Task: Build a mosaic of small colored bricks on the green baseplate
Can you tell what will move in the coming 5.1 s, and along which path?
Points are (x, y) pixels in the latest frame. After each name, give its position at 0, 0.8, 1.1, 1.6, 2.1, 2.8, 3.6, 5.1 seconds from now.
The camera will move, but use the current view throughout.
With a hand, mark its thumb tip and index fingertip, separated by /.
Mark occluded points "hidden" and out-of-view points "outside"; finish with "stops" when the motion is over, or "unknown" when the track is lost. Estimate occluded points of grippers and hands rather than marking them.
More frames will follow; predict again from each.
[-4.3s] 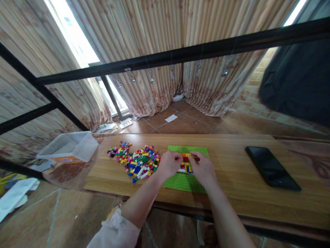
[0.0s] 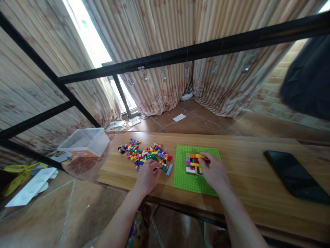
left hand: (159, 170)/(163, 169) (167, 170)/(169, 169) (169, 169)/(170, 169) (169, 167)/(170, 170) (185, 157)/(189, 157) (193, 158)/(195, 159) (192, 157)/(195, 160) (166, 169)/(173, 164)
right hand: (201, 159)/(200, 155) (201, 158)/(200, 155) (201, 159)/(200, 154) (201, 159)/(199, 155) (201, 159)/(199, 154) (200, 158)/(199, 154) (201, 159)/(199, 154) (207, 156)/(205, 153)

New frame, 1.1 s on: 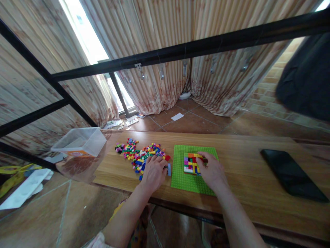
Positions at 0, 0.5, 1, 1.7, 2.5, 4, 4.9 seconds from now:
left hand: (166, 169)/(168, 169) (166, 167)/(167, 169) (182, 156)/(186, 156) (190, 157)/(193, 158) (190, 156)/(192, 159) (164, 169)/(171, 164) (148, 215)/(157, 213)
right hand: (199, 158)/(198, 154) (198, 158)/(197, 154) (199, 158)/(197, 153) (198, 158)/(196, 153) (199, 158)/(197, 153) (205, 155)/(203, 153) (177, 186)/(174, 184)

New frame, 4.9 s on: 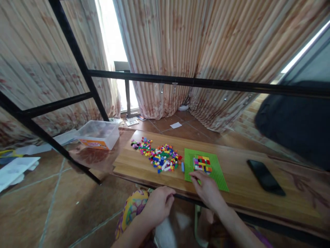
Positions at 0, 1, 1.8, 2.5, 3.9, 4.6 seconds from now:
small green brick: hidden (187, 158) (197, 154) (182, 160) stops
left hand: (172, 199)/(178, 198) (179, 152)/(182, 153) (198, 156)/(198, 160) (181, 146)/(182, 147) (172, 162)/(177, 162) (178, 160)/(180, 163)
right hand: (193, 179)/(189, 179) (186, 163)/(183, 159) (197, 161)/(193, 156) (189, 166)/(184, 163) (185, 172)/(181, 163) (186, 170)/(181, 163)

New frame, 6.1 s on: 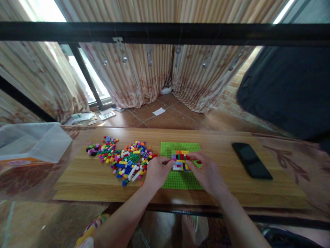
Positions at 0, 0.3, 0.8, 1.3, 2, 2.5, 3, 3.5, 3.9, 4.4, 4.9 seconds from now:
small green brick: (146, 171) (146, 171) (146, 171) (146, 171) (146, 171) (146, 171) (147, 172) (166, 152) (175, 154) (172, 156) (172, 157)
left hand: (174, 161)/(174, 164) (176, 161)/(174, 164) (174, 159)/(173, 167) (173, 160)/(173, 165) (168, 155)/(168, 163) (148, 143)/(150, 148) (147, 148)/(150, 152) (153, 150)/(157, 153) (164, 157)/(168, 160) (171, 160)/(177, 160) (171, 160)/(176, 162)
right hand: (188, 161)/(186, 157) (186, 162)/(183, 163) (186, 160)/(184, 163) (186, 161)/(184, 163) (190, 156)/(189, 157) (159, 170)/(155, 173) (154, 170)/(147, 172) (170, 153)/(167, 149) (183, 154)/(179, 149) (179, 161)/(171, 154) (179, 160)/(172, 154)

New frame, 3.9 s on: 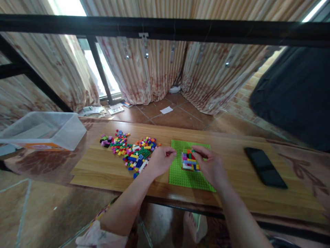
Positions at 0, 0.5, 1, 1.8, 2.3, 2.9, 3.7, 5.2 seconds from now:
left hand: (175, 155)/(179, 157) (181, 158)/(187, 158) (182, 158)/(186, 160) (182, 158)/(186, 159) (182, 156)/(184, 160) (183, 156)/(185, 160) (184, 157)/(186, 161) (144, 148)/(150, 148)
right hand: (194, 153)/(190, 148) (189, 159)/(182, 152) (190, 159)/(183, 152) (189, 158)/(183, 151) (189, 158)/(183, 151) (188, 158)/(182, 152) (188, 157)/(182, 153) (203, 149)/(200, 146)

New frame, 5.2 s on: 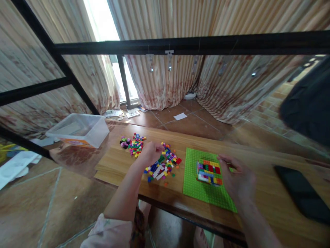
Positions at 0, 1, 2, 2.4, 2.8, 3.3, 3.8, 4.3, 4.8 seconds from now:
red brick: (179, 161) hidden (203, 163) stops
left hand: (160, 152)/(165, 153) (177, 164)/(181, 165) (203, 167)/(208, 166) (202, 166)/(208, 165) (201, 167)/(208, 165) (199, 164)/(206, 166) (200, 163)/(199, 159) (200, 163)/(197, 159) (201, 164)/(199, 161)
right hand: (222, 160)/(219, 157) (220, 160)/(217, 158) (223, 160)/(219, 158) (224, 161)/(219, 159) (222, 161)/(217, 159) (210, 166)/(203, 163) stops

